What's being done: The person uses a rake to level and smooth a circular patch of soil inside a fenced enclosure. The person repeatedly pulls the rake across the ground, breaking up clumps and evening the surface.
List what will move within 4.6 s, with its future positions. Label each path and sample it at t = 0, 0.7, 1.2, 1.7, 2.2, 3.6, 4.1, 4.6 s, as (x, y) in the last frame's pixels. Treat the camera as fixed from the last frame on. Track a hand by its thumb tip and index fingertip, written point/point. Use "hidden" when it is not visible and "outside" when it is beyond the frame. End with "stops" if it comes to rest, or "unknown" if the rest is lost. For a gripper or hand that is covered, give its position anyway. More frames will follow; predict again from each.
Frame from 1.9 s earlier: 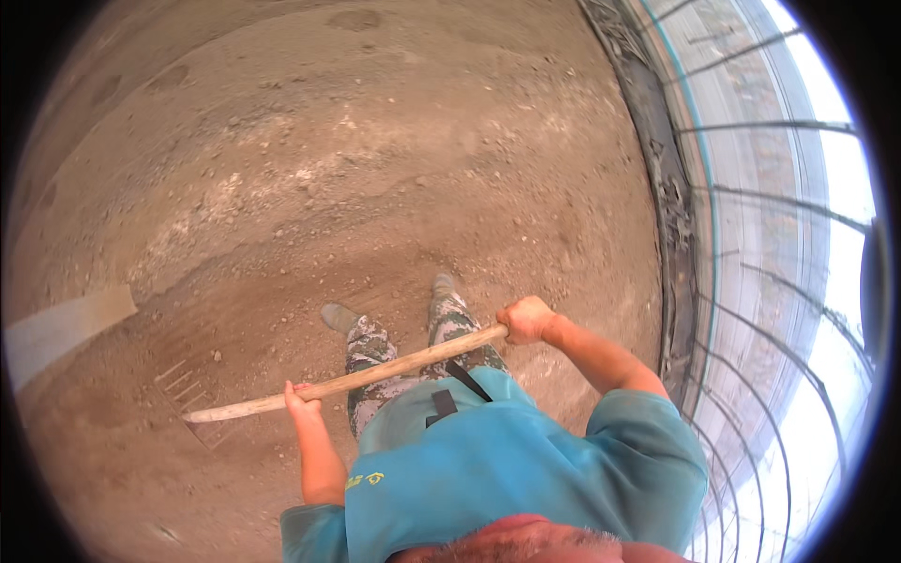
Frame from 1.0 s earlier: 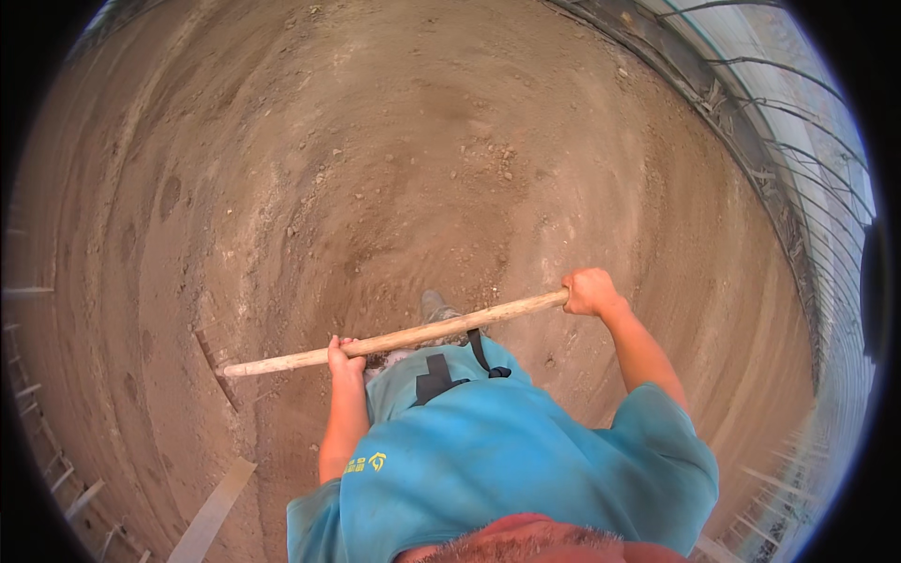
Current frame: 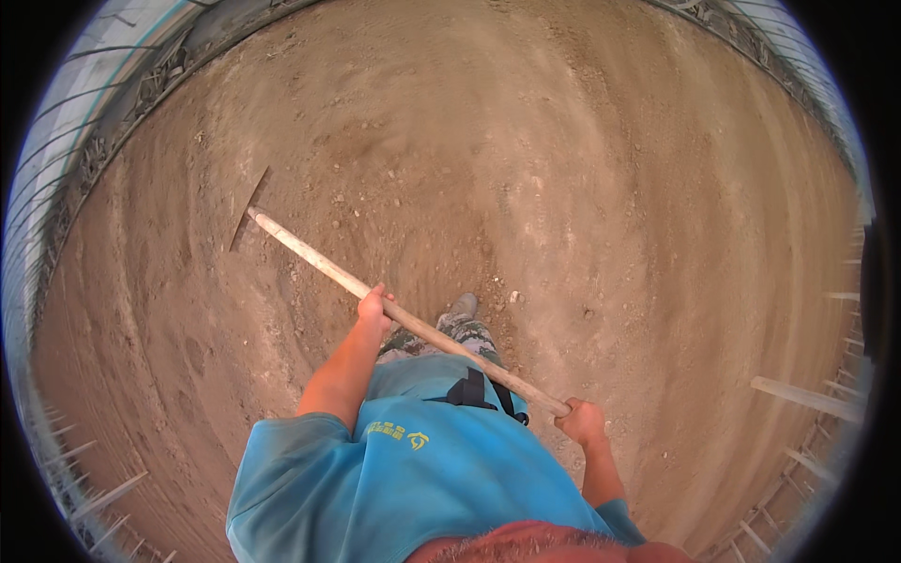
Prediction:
wooden-handled rake: (398, 315) (489, 318) (454, 230) (418, 77) (401, 24) (399, 229) (318, 105) (291, 43)
left hand: (383, 284)/(384, 289) (512, 342)/(512, 345) (465, 241)/(464, 243) (429, 89)/(428, 91) (422, 47)/(411, 51) (420, 254)/(405, 253) (337, 115)/(328, 118) (309, 62)/(298, 65)
right hand: (559, 418)/(563, 409) (551, 502)/(557, 503) (498, 392)/(506, 396) (427, 145)/(442, 155) (409, 57)/(416, 65) (448, 400)/(456, 402) (324, 185)/(341, 188) (286, 70)/(293, 74)

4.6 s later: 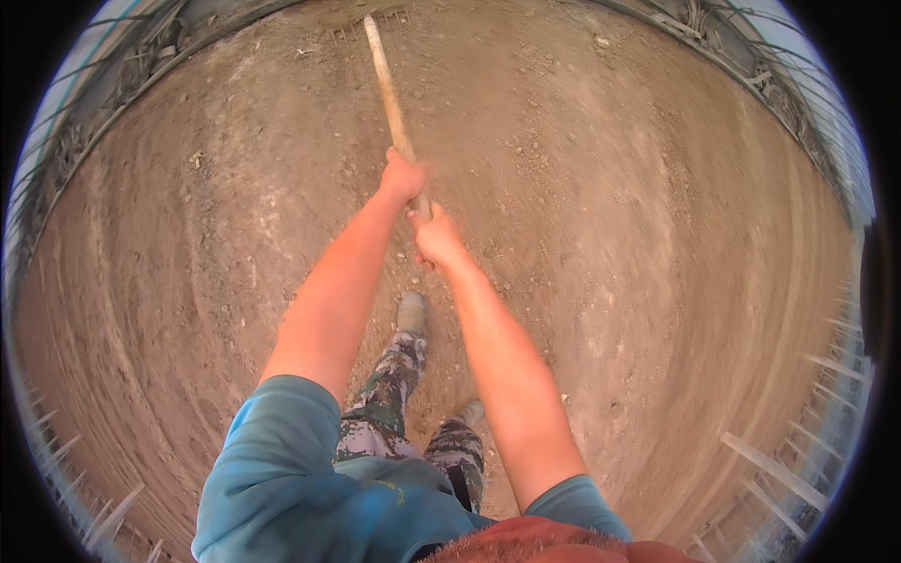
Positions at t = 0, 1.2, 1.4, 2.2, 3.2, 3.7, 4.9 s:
wooden-handled rake: (396, 124) (437, 449) (416, 414) (281, 161) (371, 380) (405, 449) (457, 526)
left hand: (420, 167)/(391, 154) (454, 484)/(438, 478) (436, 446)/(419, 438) (304, 198)/(282, 174) (383, 379)/(356, 357) (420, 450)/(395, 433) (461, 523)/(446, 517)
right hand: (408, 216)/(413, 215) outside (449, 554)/(455, 550) (276, 258)/(280, 266) (405, 514)/(418, 502) (440, 554)/(447, 543) outside

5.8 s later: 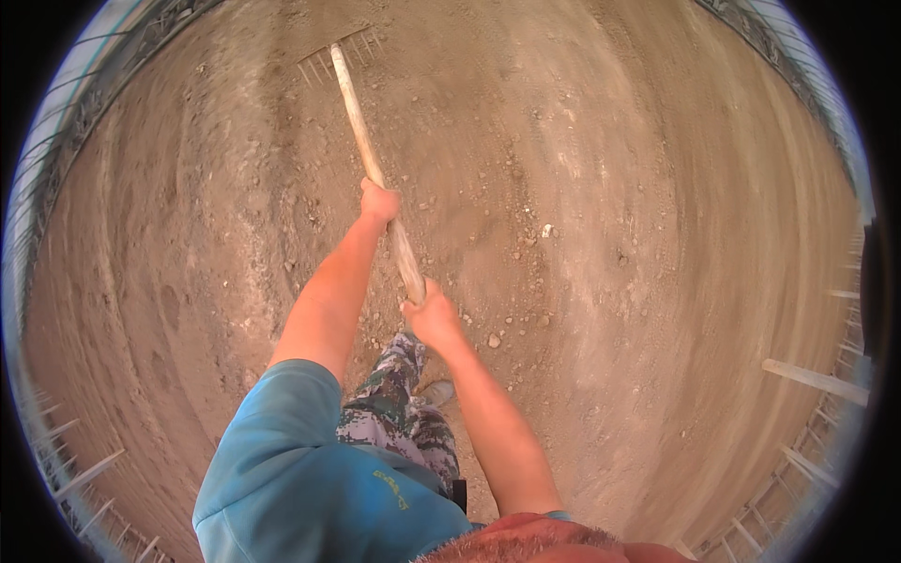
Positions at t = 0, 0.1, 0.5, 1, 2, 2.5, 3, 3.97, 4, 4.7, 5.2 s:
wooden-handled rake: (374, 172) (374, 136) (392, 221) (472, 392) (530, 171) (509, 222) (508, 394) (458, 406) (441, 398) (425, 463) (452, 520)
left hand: (396, 194)/(376, 187) (402, 170)/(382, 162) (410, 246)/(380, 230) (475, 390)/(454, 383) (536, 204)/(516, 194) (514, 244)/(485, 226) (509, 387)/(487, 368) (464, 403)/(447, 394) (454, 399)/(436, 389) (430, 454)/(413, 441) (470, 528)/(454, 522)
right hand: (408, 307)/(425, 290) (398, 246)/(412, 238) (429, 376)/(445, 364) (510, 534)/(517, 524) (535, 284)/(543, 274) (529, 363)/(541, 354) (518, 524)/(525, 514) (481, 518)/(490, 507) (472, 509)/(481, 498) (449, 551)/(458, 543) outside

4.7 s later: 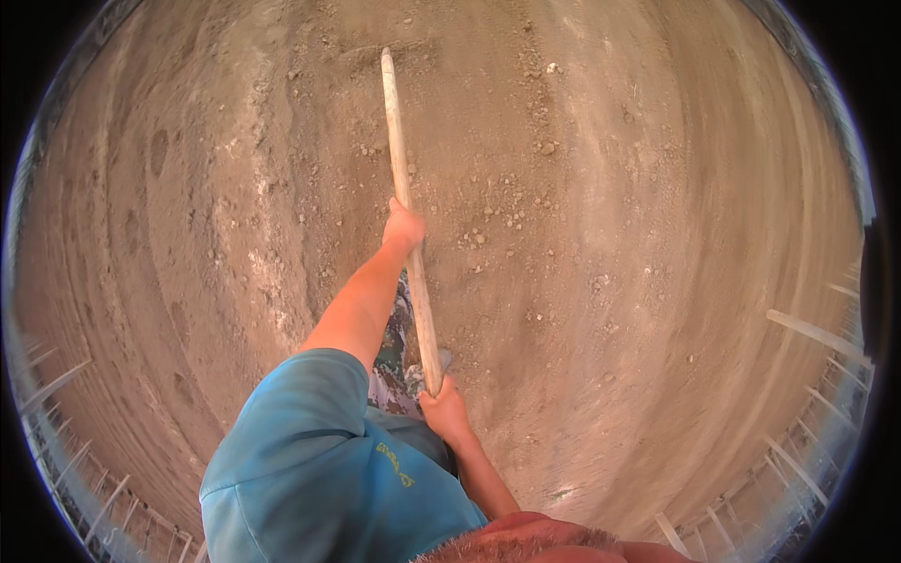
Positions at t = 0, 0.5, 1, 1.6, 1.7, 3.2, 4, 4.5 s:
wooden-handled rake: (404, 211) (431, 374) (400, 308) (300, 127) (306, 150) (386, 388) (449, 478) (457, 408)
left hand: (413, 216)/(392, 201) (455, 397)/(433, 385) (421, 345)/(402, 336) (322, 145)/(308, 129) (317, 170)/(301, 155) (397, 382)/(371, 359) (467, 494)/(449, 485) (462, 410)/(446, 403)
right hand: (422, 390)/(439, 381) (460, 529)/(468, 524) (430, 488)/(439, 484) (302, 229)/(317, 228) (304, 278)/(323, 274) (408, 507)/(420, 496) outside (485, 508)/(491, 499)

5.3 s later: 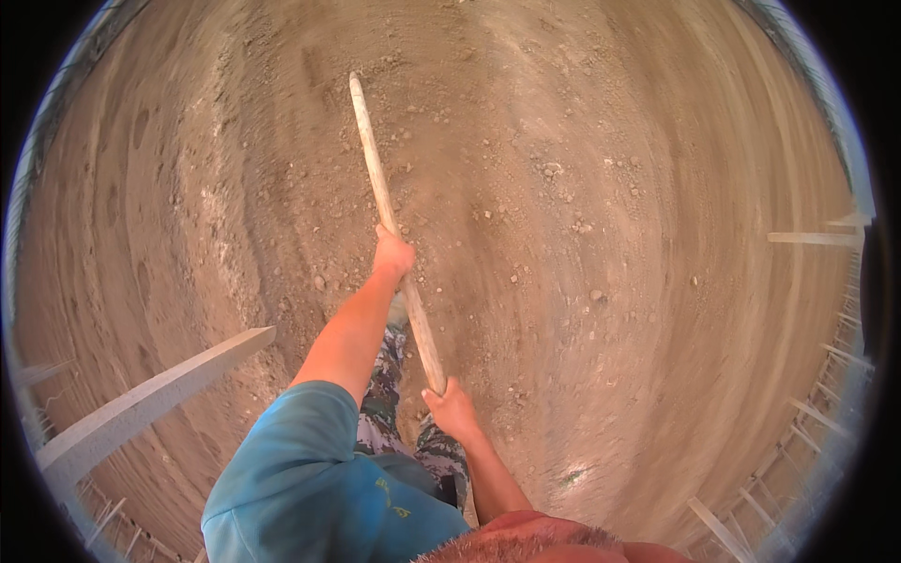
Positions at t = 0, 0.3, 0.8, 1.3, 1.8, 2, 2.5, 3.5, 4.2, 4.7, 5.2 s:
wooden-handled rake: (389, 222) (429, 344) (460, 416) (477, 150) (474, 146) (483, 220) (476, 409) (407, 405) (406, 486) (430, 531) (380, 497)
left hand: (404, 245)/(374, 227) (433, 337)/(409, 320) (477, 453)/(459, 444) (483, 180)/(459, 173) (492, 184)/(465, 169) (492, 242)/(465, 222) (491, 406)/(472, 394) (408, 405)/(389, 394) (412, 471)/(395, 461) (446, 550)/(431, 543) (390, 495)/(376, 488)
right hand: (424, 391)/(442, 387) (472, 503)/(483, 495) outside/(512, 560) (506, 301)/(514, 291) (503, 279)/(514, 282) (507, 388)/(518, 388) (490, 540)/(498, 533) (419, 501)/(428, 488) outside/(440, 559) outside outside/(419, 557)

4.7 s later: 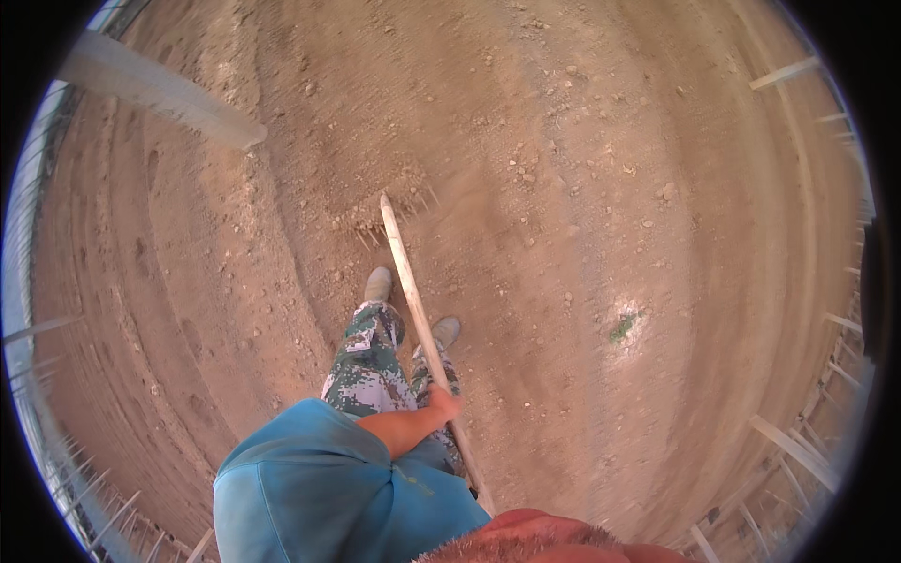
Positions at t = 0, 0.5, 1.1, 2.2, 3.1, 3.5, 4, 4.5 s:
wooden-handled rake: (429, 348) (339, 202) (300, 195) (453, 421) (431, 238) (482, 365) (509, 465) (529, 340)
left hand: (460, 392)/(435, 385) (358, 221)/(340, 216) (320, 213)/(299, 204) (480, 455)/(461, 448) (452, 265)/(426, 247) (488, 364)/(459, 345) (527, 487)/(514, 483) (534, 349)/(521, 346)
right hand: (485, 536)/(495, 533) (389, 372)/(402, 362) (325, 323)/(344, 317) (507, 554)/(515, 549) (464, 363)/(476, 341) (503, 494)/(516, 474) outside (554, 464)/(559, 454)

